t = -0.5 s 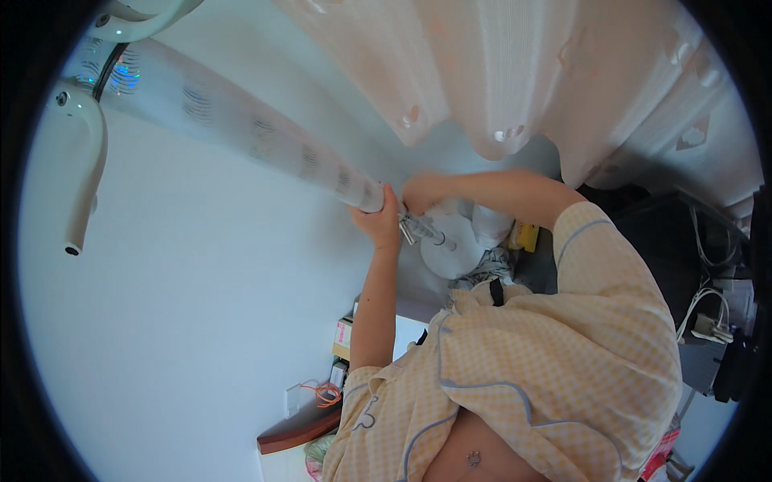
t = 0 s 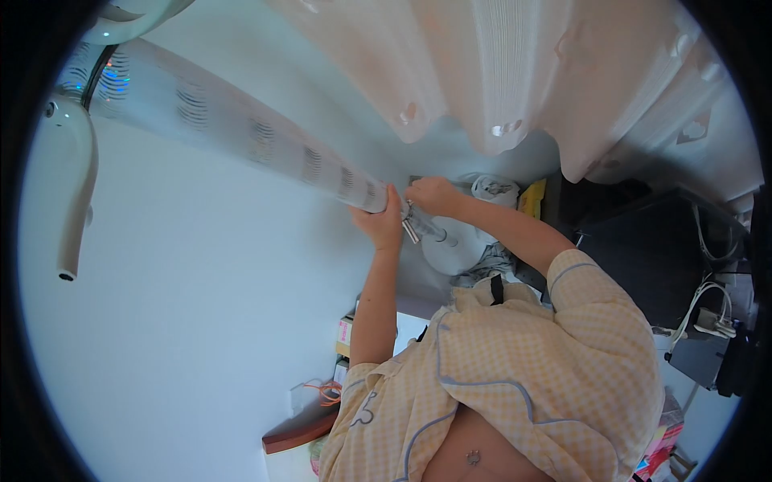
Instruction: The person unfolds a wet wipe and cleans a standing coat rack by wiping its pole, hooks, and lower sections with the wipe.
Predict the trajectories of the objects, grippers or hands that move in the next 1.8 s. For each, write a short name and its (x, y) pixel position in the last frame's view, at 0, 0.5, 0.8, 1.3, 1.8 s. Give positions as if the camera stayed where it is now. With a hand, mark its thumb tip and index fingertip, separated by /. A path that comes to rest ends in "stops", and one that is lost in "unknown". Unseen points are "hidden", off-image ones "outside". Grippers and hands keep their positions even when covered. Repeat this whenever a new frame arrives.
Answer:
white wet wipe: hidden (458, 222) (449, 238) (423, 248) (365, 262)
left hand: (388, 185)/(364, 184) (386, 187)/(358, 182) (409, 222)/(403, 220) (411, 241)/(413, 236) (344, 248)/(350, 251)
right hand: (412, 201)/(415, 198) (459, 193)/(444, 189) (454, 219)/(428, 204) (432, 246)/(423, 234) (402, 231)/(408, 220)

